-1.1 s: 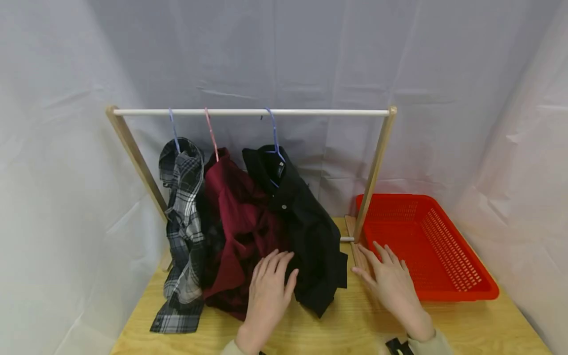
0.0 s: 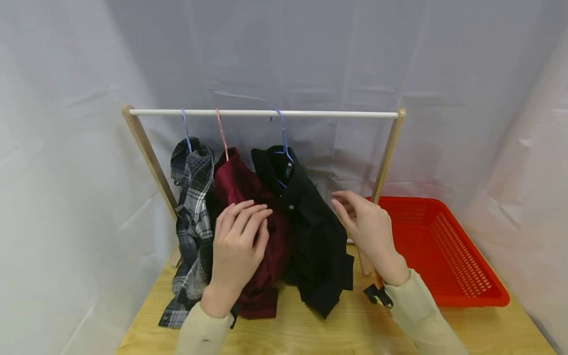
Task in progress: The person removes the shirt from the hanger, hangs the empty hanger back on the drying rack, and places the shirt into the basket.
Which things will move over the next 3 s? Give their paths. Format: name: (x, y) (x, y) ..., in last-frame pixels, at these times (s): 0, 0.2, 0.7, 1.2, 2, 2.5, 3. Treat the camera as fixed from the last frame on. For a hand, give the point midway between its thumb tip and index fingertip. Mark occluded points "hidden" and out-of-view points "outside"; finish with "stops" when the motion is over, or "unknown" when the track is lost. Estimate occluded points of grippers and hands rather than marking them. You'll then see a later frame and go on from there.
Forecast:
black button-up shirt: (315, 232) (315, 232) (314, 232) (316, 231) (322, 226) (331, 226) (338, 232)
blue wire hanger: (287, 160) (287, 160) (286, 160) (290, 159) (300, 154) (318, 156) (329, 160)
left hand: (261, 214) (252, 212) (250, 217) stops
right hand: (323, 200) (313, 196) (302, 193) (312, 186) (327, 181) (344, 186) (357, 193)

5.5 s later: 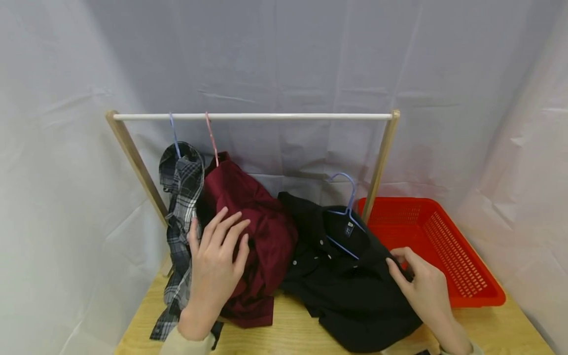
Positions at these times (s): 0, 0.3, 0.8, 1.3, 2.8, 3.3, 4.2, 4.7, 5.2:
black button-up shirt: (349, 277) (350, 280) (352, 283) (353, 285) (367, 289) (364, 292) (362, 293) (363, 297) (359, 298)
blue wire hanger: (347, 220) (346, 222) (344, 230) (342, 237) (351, 246) (351, 249) (351, 251) (352, 254) (346, 250)
maroon shirt: (254, 238) (252, 236) (240, 237) stops
left hand: (243, 227) (253, 230) (298, 232) (303, 222) (310, 245) (310, 253) (311, 265) (314, 272) (305, 264)
right hand: (378, 257) (379, 260) (379, 267) (378, 271) (400, 262) (400, 257) (403, 252) (403, 251) (395, 253)

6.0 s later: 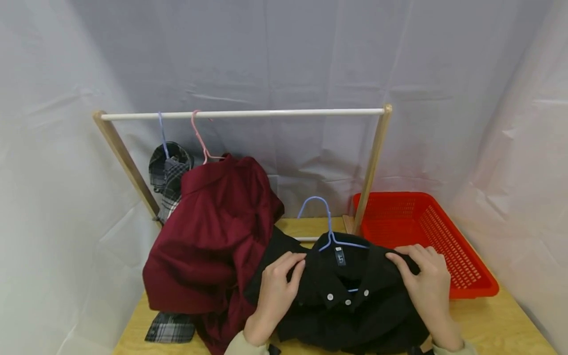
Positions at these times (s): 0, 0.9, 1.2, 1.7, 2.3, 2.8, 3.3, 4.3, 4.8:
blue wire hanger: (333, 248) (331, 246) (326, 244) (327, 246) (331, 248) (344, 250) (343, 248) (365, 248) (353, 249)
left hand: (299, 256) (293, 254) (289, 251) (292, 253) (296, 254) (310, 260) (305, 259) (284, 253) (306, 243)
right hand: (380, 251) (386, 254) (406, 255) (397, 262) (388, 263) (366, 260) (367, 259) (393, 258) (382, 260)

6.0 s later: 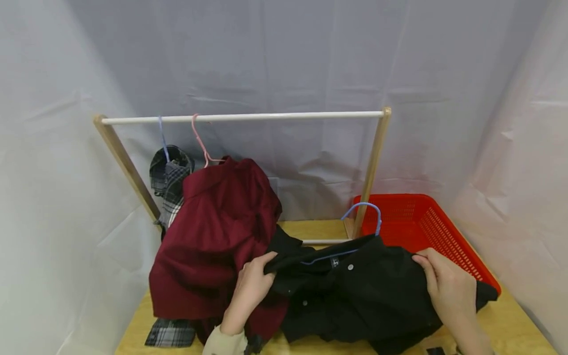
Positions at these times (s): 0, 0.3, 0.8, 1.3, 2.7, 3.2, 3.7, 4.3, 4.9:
blue wire hanger: (369, 245) (373, 243) (380, 242) (371, 255) (371, 247) (369, 247) (357, 253) (341, 249) (326, 247)
left hand: (270, 261) (274, 269) (284, 277) (297, 278) (269, 250) (266, 244) (295, 261) (280, 252) (264, 247)
right hand: (404, 257) (406, 255) (411, 254) (401, 255) (402, 255) (399, 255) (388, 257) (391, 257) (404, 266)

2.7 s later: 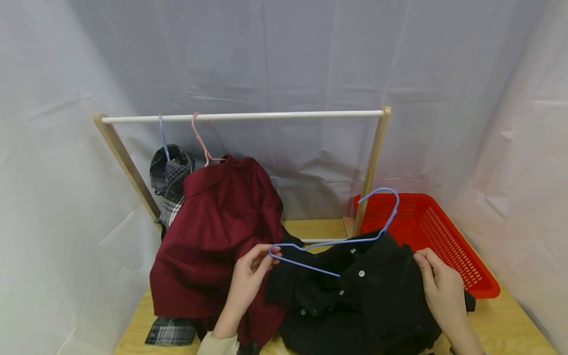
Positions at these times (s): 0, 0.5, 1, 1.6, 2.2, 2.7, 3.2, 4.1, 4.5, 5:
blue wire hanger: (371, 246) (369, 246) (357, 252) (341, 248) (326, 246) (338, 244) (346, 238) (336, 244) (335, 238) (324, 215)
left hand: (269, 249) (266, 243) (295, 260) (280, 251) (264, 246) (276, 245) (282, 239) (346, 237) (351, 229) (336, 211)
right hand: (401, 254) (399, 254) (387, 256) (391, 256) (403, 265) (419, 262) (425, 265) (415, 271) (415, 276) (418, 279)

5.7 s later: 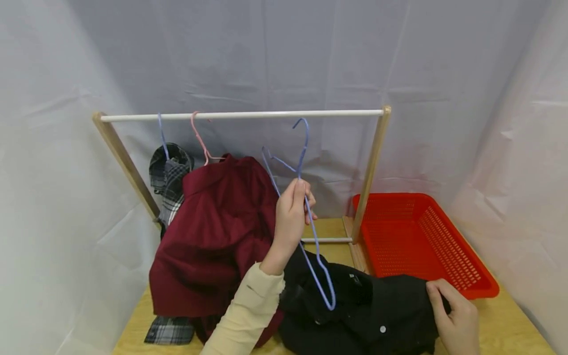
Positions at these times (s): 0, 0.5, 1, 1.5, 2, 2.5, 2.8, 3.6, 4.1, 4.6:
blue wire hanger: (299, 203) (295, 192) (286, 175) (285, 185) (284, 188) (289, 188) (280, 181) stops
left hand: (299, 188) (292, 170) (291, 153) (289, 164) (284, 176) (278, 203) (287, 227) (314, 306) (309, 317) (314, 308)
right hand: (414, 282) (409, 282) (409, 282) (407, 284) (409, 281) (403, 279) (400, 278) (368, 299) (342, 320) (340, 317)

